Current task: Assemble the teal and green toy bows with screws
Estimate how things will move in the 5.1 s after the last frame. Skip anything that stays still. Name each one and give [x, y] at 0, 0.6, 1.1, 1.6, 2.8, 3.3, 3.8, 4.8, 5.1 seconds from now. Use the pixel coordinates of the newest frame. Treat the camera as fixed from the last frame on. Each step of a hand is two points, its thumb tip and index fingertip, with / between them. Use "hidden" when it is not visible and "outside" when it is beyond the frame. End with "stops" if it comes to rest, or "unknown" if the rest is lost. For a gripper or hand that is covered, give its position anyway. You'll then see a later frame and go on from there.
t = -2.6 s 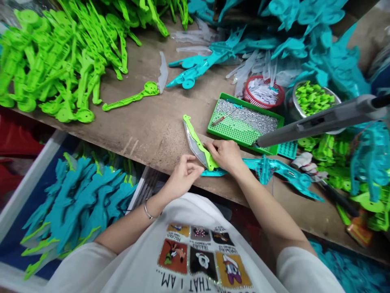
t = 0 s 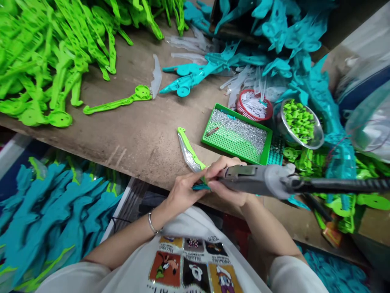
teal bow body: [294, 200] [294, 200] [294, 200] [294, 200] [294, 200] [294, 200] [294, 200] [286, 193] [264, 188]
green bow limb with clear blade: [190, 151] [190, 151] [190, 151] [190, 151] [190, 151] [190, 151] [190, 151] [187, 146] [169, 141]
grey electric screwdriver: [259, 180] [276, 117] [283, 132] hidden [281, 110] [221, 95] [185, 90] [307, 141] [307, 141]
left hand: [206, 188]/[211, 170] [210, 190]/[209, 168] [209, 189]/[210, 169] [209, 190]/[209, 177] [210, 190]/[210, 167] [211, 191]/[210, 167] [211, 190]/[210, 167] [208, 180]/[213, 162] [184, 175]/[199, 157]
right hand: [207, 182]/[210, 176] [239, 112]/[241, 112] [229, 133]/[234, 124] unknown

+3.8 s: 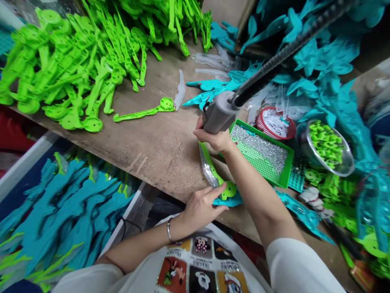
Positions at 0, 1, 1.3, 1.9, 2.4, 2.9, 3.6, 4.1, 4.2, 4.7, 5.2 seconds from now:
teal bow body: [282, 198] [289, 211] [268, 205] [257, 201] [246, 202] [232, 195] [226, 193] [218, 186] [217, 186] [208, 180] [205, 178]
green bow limb with clear blade: [210, 168] [210, 161] [192, 155] [192, 160] [188, 156] [178, 151] [177, 150] [169, 140] stops
grey electric screwdriver: [221, 112] [349, 174] stops
green ribbed limb half: hidden hidden hidden hidden outside [323, 235] [311, 230] [302, 228] stops
thin red and blue wires: hidden hidden hidden [252, 226] [252, 226] [252, 226] [252, 226] [252, 226] [252, 226] [231, 258] [260, 201]
left hand: [227, 207]/[227, 183] [224, 196]/[232, 178] [201, 188]/[220, 173] [211, 185]/[223, 171] [204, 185]/[216, 176] [197, 182]/[204, 171] [195, 180]/[202, 169] [191, 175]/[193, 163] [191, 175]/[192, 163] [185, 169]/[186, 158] [243, 253]/[253, 256]
right hand: [191, 130]/[198, 131] [309, 198]/[304, 185] [367, 245]/[358, 236] [373, 231]/[388, 229] outside/[384, 249] [283, 219]/[284, 217] [272, 214]/[280, 219] [247, 254]/[248, 263] [240, 242]/[235, 238] [251, 275]/[249, 279] [273, 213]/[274, 206]

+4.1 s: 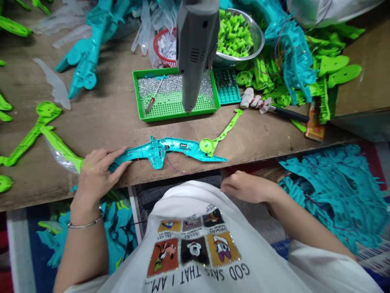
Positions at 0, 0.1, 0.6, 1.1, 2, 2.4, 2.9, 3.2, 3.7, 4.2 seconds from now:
teal bow body: [156, 151] [155, 152] [145, 153] [142, 153] stops
thin red and blue wires: [177, 168] [177, 168] [190, 196] [198, 137] [195, 138] [194, 138] [195, 155] [202, 153] [202, 143] [210, 139]
left hand: [129, 160]/[125, 148] [128, 160]/[124, 148] [118, 159]/[116, 148] [188, 188]/[193, 185] [217, 164]/[214, 145] [218, 164]/[213, 143] [218, 167]/[215, 146] [217, 203]/[227, 199] [200, 149]/[194, 133] [208, 150]/[213, 139]
right hand: [219, 182]/[224, 187] [219, 177]/[217, 176] [221, 194]/[221, 198] [208, 139]/[212, 132] [208, 139]/[204, 133] [209, 137]/[204, 132] [215, 139]/[207, 132] [217, 143]/[207, 145] [213, 140]/[205, 137] [219, 133]/[218, 132]

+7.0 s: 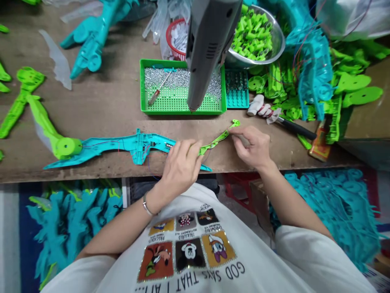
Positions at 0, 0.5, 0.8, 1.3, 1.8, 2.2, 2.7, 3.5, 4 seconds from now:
thin red and blue wires: [216, 138] [209, 144] [207, 144] [203, 146] [202, 146] [194, 151] [190, 149] [178, 147] [183, 146]
left hand: [204, 156]/[203, 144] [204, 149]/[203, 153] [204, 151]/[204, 151] [197, 147]/[196, 150] [197, 149]/[196, 154] [190, 157]/[190, 155] [183, 147]/[181, 150] [173, 145]/[174, 147] [174, 140]/[176, 137]
right hand: [233, 137]/[225, 134] [214, 142]/[208, 143] [210, 141]/[208, 142] [208, 143]/[207, 144] [204, 146]/[202, 146] [205, 148]/[198, 151] [205, 147]/[197, 149] [199, 150]/[181, 150] [200, 150]/[180, 150]

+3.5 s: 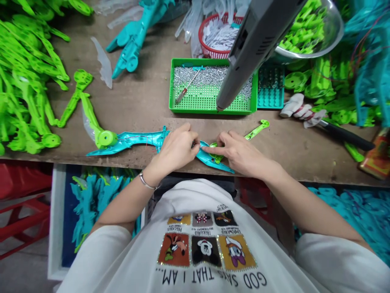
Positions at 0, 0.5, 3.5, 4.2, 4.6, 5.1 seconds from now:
clear plastic blade: hidden hidden [334, 132] [246, 149] [242, 150] [240, 151]
thin red and blue wires: [200, 146] [205, 145] [176, 141] stops
left hand: [196, 144]/[197, 146] [197, 139]/[198, 136] [212, 175]/[218, 168] [227, 173]/[226, 144] [227, 174]/[225, 144] [225, 173]/[229, 147]
right hand: [222, 151]/[203, 149] [222, 152]/[202, 149] [367, 113]/[366, 102] [255, 138]/[261, 135] [252, 137]/[262, 136] [247, 138]/[260, 138]

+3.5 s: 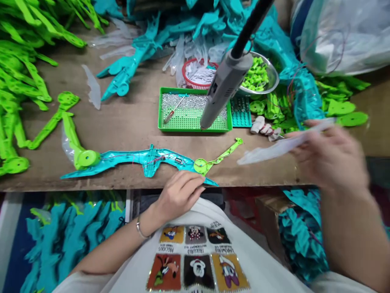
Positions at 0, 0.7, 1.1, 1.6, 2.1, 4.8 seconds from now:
clear plastic blade: [283, 146] [227, 161] [225, 163] [223, 164] [225, 162] [226, 162]
left hand: [201, 188]/[206, 181] [214, 184]/[210, 158] [214, 186]/[210, 158] [212, 185]/[213, 161] [211, 183]/[215, 169] [218, 178]/[220, 160]
right hand: [300, 132]/[299, 125] [234, 151]/[238, 149] [231, 151]/[239, 149] [227, 152]/[237, 151] [232, 146]/[240, 149] [325, 155]/[343, 160]

